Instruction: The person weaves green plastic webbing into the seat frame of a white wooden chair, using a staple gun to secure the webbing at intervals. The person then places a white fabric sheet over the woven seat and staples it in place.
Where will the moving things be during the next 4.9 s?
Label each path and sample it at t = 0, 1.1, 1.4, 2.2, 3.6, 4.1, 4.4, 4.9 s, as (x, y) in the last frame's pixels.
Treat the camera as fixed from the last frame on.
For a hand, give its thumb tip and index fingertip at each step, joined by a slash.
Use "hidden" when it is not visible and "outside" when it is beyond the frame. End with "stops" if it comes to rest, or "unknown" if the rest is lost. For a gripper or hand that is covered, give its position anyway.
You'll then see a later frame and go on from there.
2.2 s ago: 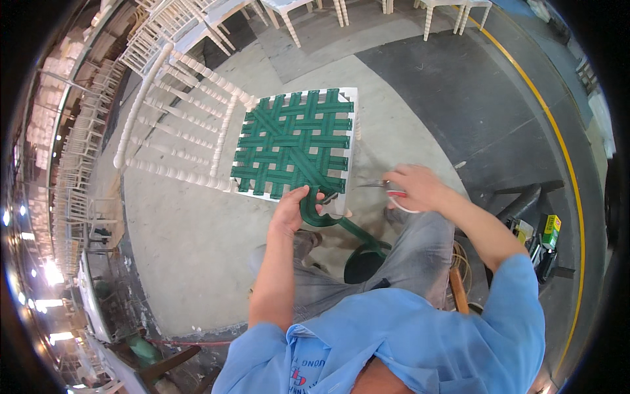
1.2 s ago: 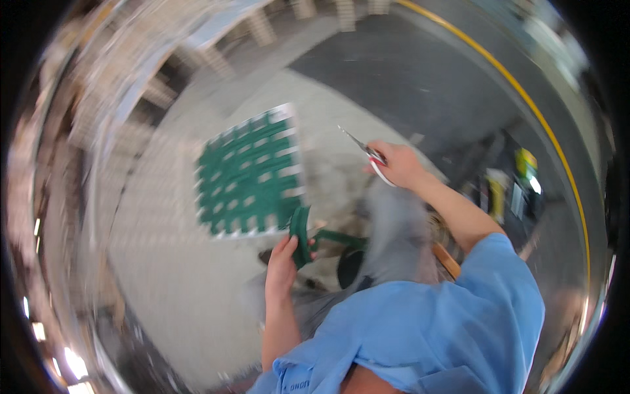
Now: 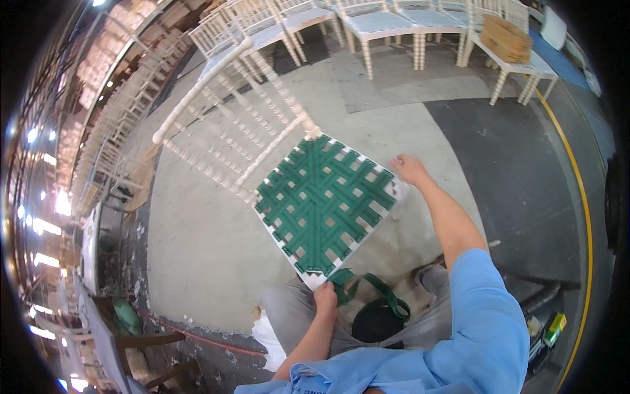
white wooden chair with green woven seat: (307, 187) (349, 205) (367, 198) (360, 197) stops
green webbing strap: (343, 283) (339, 298) (329, 299) (368, 269) (350, 235) (350, 227) (355, 237) (376, 246)
left hand: (329, 281)/(335, 281) (328, 283)/(333, 277) (315, 285)/(323, 276) (310, 189)/(314, 186) (344, 215)/(344, 220) (346, 220)/(342, 229) (346, 217)/(344, 225) (315, 175)/(312, 180)
right hand: (388, 162)/(394, 163) (398, 256)/(401, 258) (417, 255)/(435, 248) (419, 327)/(415, 321) (356, 225)/(351, 231) (364, 214)/(348, 227) (342, 243)/(343, 249) (388, 326)/(408, 315)

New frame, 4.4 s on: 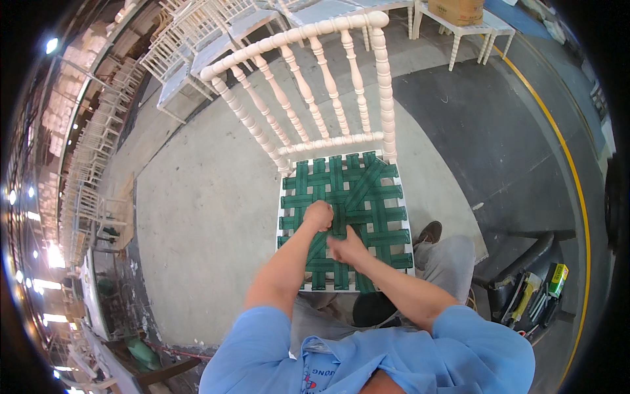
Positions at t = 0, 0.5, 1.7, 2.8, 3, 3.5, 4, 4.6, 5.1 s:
green webbing strap: (338, 229) (360, 236) (347, 257) (353, 228) (353, 224) (351, 223) (349, 235) (343, 229) (352, 224)
yellow pneumatic staple gun: (524, 298) (524, 298) (524, 298) (524, 298) (524, 298) (524, 298) (524, 298) (523, 288) (485, 204)
left hand: (326, 210)/(325, 218) (286, 175)/(284, 181) (294, 221)/(298, 223) (297, 192)/(288, 185) (298, 194)/(286, 181) (303, 195)/(293, 181) (301, 193)/(291, 179) (289, 181)/(278, 165) (296, 185)/(283, 171)
right hand: (325, 238)/(329, 244) (388, 312)/(405, 296) (306, 225)/(299, 219) (305, 180)/(306, 178) (300, 169)/(301, 169) (293, 172)/(295, 169) (387, 191)/(387, 187) (516, 289)/(520, 285) (480, 194)/(484, 179)

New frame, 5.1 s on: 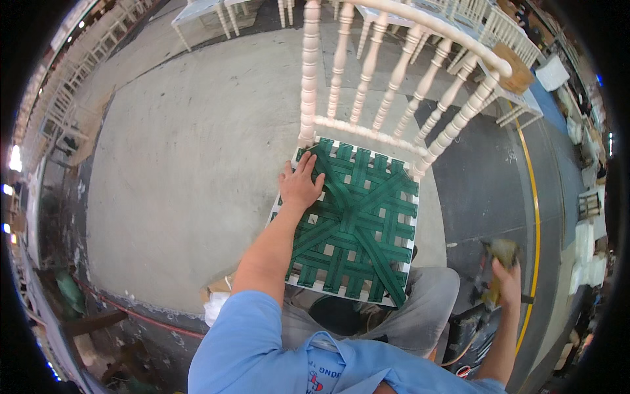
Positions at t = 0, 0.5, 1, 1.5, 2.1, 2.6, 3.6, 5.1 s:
green webbing strap: (364, 238) (365, 232) (362, 233) (362, 233) (363, 232) (362, 237) (352, 233) (347, 260)
yellow pneumatic staple gun: (495, 271) (335, 155) (330, 155) (322, 157) (325, 157) (376, 171) (475, 332) (475, 350)
left hand: (321, 176)/(311, 154) (321, 176)/(312, 155) (322, 176)/(314, 156) (318, 176)/(318, 166) (316, 175)/(316, 167) (312, 173)/(313, 166) (343, 266)/(346, 269) (377, 289)/(389, 300)
right hand: (493, 261)/(496, 249) (321, 143)/(327, 143) (315, 144)/(323, 149) (310, 147)/(318, 151) (313, 149)/(321, 152) (368, 164)/(374, 163) (485, 318)/(485, 321) (390, 264)/(381, 272)

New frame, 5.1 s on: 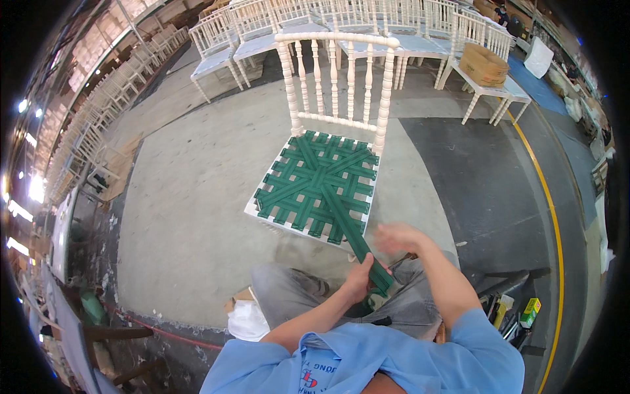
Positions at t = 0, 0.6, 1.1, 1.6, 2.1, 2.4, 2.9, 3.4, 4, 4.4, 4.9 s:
green webbing strap: (346, 223) (341, 211) (350, 219) (355, 221) (347, 218) (351, 216) (344, 227) (351, 220) (357, 221) stops
yellow pneumatic staple gun: (502, 311) (502, 311) (502, 311) (502, 311) (502, 311) (502, 311) (505, 311) (508, 311) (379, 240) (372, 239) (368, 239)
left hand: (378, 249)/(392, 263) (318, 220)/(322, 232) (319, 216)/(319, 229) (322, 215)/(322, 229) (372, 255)/(362, 261) (372, 252)/(358, 261) (361, 248)/(344, 258) (369, 252)/(355, 260) (373, 253)/(362, 258) stops
right hand: (386, 224)/(381, 237) (352, 229)/(351, 238) (372, 262)/(371, 274) (371, 262)/(373, 271) (366, 258)/(363, 260) (368, 258)/(365, 257) (498, 290)/(500, 291) (503, 313)/(510, 301) (374, 234)/(380, 235) (362, 232)/(369, 234) (357, 234)/(367, 237)

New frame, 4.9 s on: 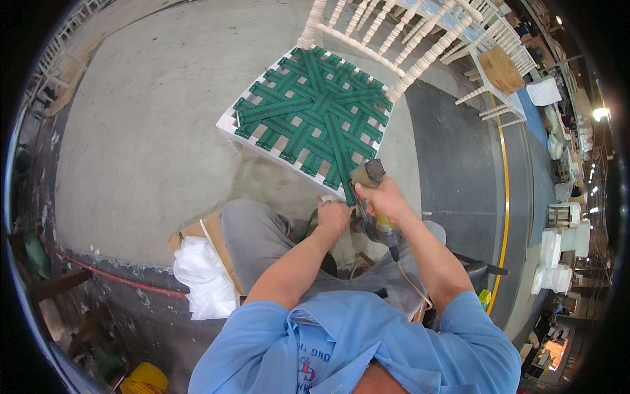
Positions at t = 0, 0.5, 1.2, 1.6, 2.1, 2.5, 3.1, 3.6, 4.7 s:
green webbing strap: (343, 164) (341, 167) (334, 182) stops
yellow pneumatic staple gun: (374, 199) (405, 211) (471, 271) (475, 275) (450, 250) (438, 257) (444, 247) (454, 253) (471, 261)
strip of metal staples: hidden hidden (476, 315) (476, 315) (470, 302) (489, 261) hidden hidden hidden
left hand: (353, 208)/(340, 210) (356, 204)/(345, 211) (451, 256)/(448, 256) (463, 277)/(464, 276) (439, 255)/(444, 245) (436, 260)/(435, 245) (443, 274)/(442, 248) (454, 261)/(454, 265) (404, 204)/(395, 195)
right hand: (355, 187)/(361, 191) (401, 188)/(397, 193) (486, 258)/(468, 242) (485, 256)/(463, 243) (456, 308)/(458, 308) (465, 269)/(468, 265) (453, 240)/(449, 234) (464, 229)/(442, 231) (469, 261)/(471, 261)

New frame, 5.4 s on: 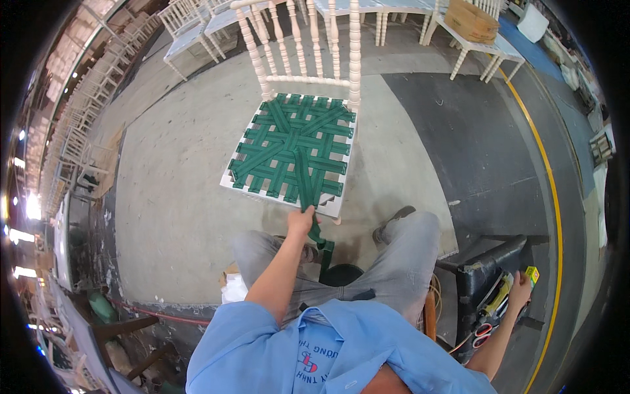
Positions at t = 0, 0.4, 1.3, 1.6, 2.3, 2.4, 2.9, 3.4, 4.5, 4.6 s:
green webbing strap: (306, 195) (337, 188) (320, 186) (319, 186) (319, 186) (320, 184) (314, 194) (321, 189) (324, 181) (326, 183)
yellow pneumatic staple gun: (500, 295) (500, 295) (500, 295) (500, 295) (500, 295) (500, 295) (500, 295) (496, 293) (346, 201) (347, 201)
left hand: (314, 202)/(315, 207) (362, 232)/(370, 240) (285, 184)/(289, 199) (283, 185)/(288, 198) (345, 218)/(336, 229) (343, 217)/(334, 229) (333, 215)/(320, 223) (340, 215)/(329, 223) (348, 220)/(341, 215) (349, 220)/(342, 215)
right hand: (513, 270)/(517, 272) (342, 174)/(337, 186) (349, 225)/(349, 240) (348, 229)/(349, 243) (340, 223)/(339, 227) (338, 223)/(337, 229) (436, 224)/(437, 221) (495, 290)/(501, 290) (331, 194)/(340, 195) (332, 196)/(339, 195)

